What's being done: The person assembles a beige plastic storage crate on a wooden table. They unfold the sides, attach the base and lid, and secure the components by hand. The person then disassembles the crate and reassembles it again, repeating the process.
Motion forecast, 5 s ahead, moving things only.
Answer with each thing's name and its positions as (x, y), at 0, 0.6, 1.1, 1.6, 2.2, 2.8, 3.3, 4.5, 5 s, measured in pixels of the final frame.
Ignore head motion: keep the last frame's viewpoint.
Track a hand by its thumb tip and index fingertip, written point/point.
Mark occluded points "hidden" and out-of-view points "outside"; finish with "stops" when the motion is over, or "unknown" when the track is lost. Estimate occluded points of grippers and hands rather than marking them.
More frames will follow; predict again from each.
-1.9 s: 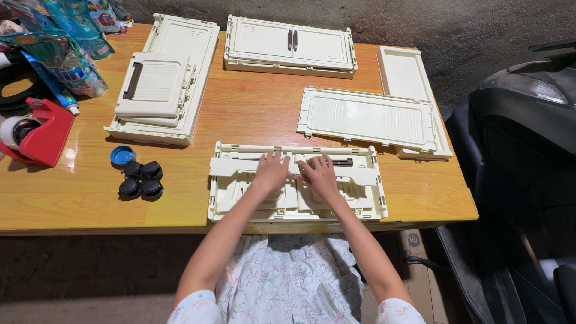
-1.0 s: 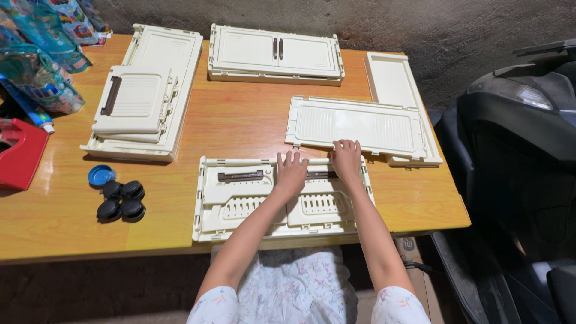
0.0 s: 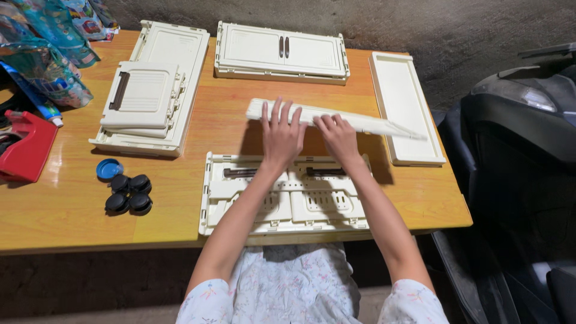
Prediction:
beige folded crate base with side panels: (288, 195) (288, 195) (288, 195) (288, 195) (287, 199) (301, 161) (295, 161) (373, 132) (400, 133)
long ribbed beige panel: (333, 121) (298, 183) (289, 191) (290, 194) (286, 191) (301, 154) (296, 154) (374, 126) (402, 127)
left hand: (305, 123)/(298, 109) (275, 133)/(267, 144) (266, 154)/(259, 157) (302, 173)/(289, 158) (296, 170)/(286, 155) (309, 174)/(298, 161) (300, 173)/(274, 166) (348, 146)/(330, 137) (386, 145)/(367, 134)
right hand: (326, 129)/(316, 117) (299, 158)/(277, 139) (298, 167)/(299, 152) (328, 164)/(332, 152) (362, 156)/(367, 167) (376, 171)/(390, 170) (341, 157)/(349, 160) (416, 151)/(405, 163) (443, 134)/(441, 151)

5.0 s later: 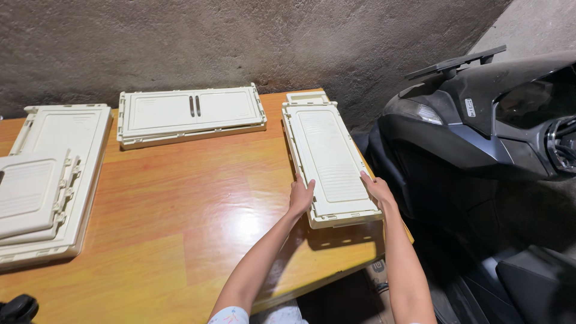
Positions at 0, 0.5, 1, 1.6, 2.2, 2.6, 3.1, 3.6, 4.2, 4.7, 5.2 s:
beige folded crate base with side panels: (328, 165) (329, 150) (325, 148) (330, 145) (329, 139) stops
long ribbed beige panel: (329, 157) (330, 144) (326, 143) (331, 140) (330, 135) stops
beige folded crate with double doors: (54, 157) (54, 157) (54, 157) (54, 157) (54, 157) (54, 157) (54, 157) (54, 157) (46, 158) (63, 162) (86, 190)
small beige panels with brown handle: (29, 196) (29, 196) (29, 196) (29, 196) (29, 196) (29, 196) (29, 196) (29, 196) (29, 196) (58, 187) (98, 214)
left hand: (313, 182)/(295, 173) (313, 164)/(298, 156) (313, 169)/(299, 157) (297, 174)/(290, 167) (204, 228)/(202, 214) (162, 247)/(144, 229) (123, 252)/(100, 238) (40, 249)/outside (29, 250)/(30, 242) (93, 237)/(84, 232) (156, 250)/(145, 246)
right hand: (356, 167)/(361, 181) (353, 149)/(359, 162) (350, 153)/(363, 151) (325, 168)/(331, 165) (227, 219)/(228, 200) (173, 240)/(177, 214) (139, 247)/(143, 223) (70, 246)/(89, 220) (69, 232)/(81, 225) (115, 220)/(123, 219) (168, 222)/(166, 224)

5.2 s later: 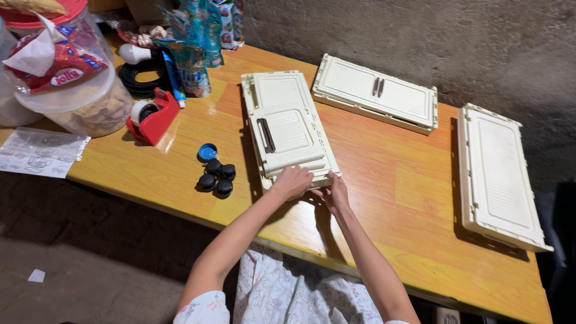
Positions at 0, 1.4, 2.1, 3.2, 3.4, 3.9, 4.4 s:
beige folded crate with double doors: (285, 117) (311, 176) (309, 180) (326, 182) stops
small beige panels with brown handle: (288, 139) (348, 194) (349, 196) (474, 201) (459, 206) (445, 199) (442, 201)
left hand: (312, 186)/(304, 178) (326, 170)/(325, 160) (327, 172)/(313, 158) (408, 206)/(407, 187) (410, 212)/(409, 193) (393, 205)/(393, 189) (339, 188)/(339, 172)
right hand: (331, 169)/(326, 171) (395, 171)/(400, 176) (365, 191)/(391, 191) (488, 213)/(501, 240) (473, 216)/(485, 234) (445, 215)/(493, 243) (349, 204)/(358, 194)

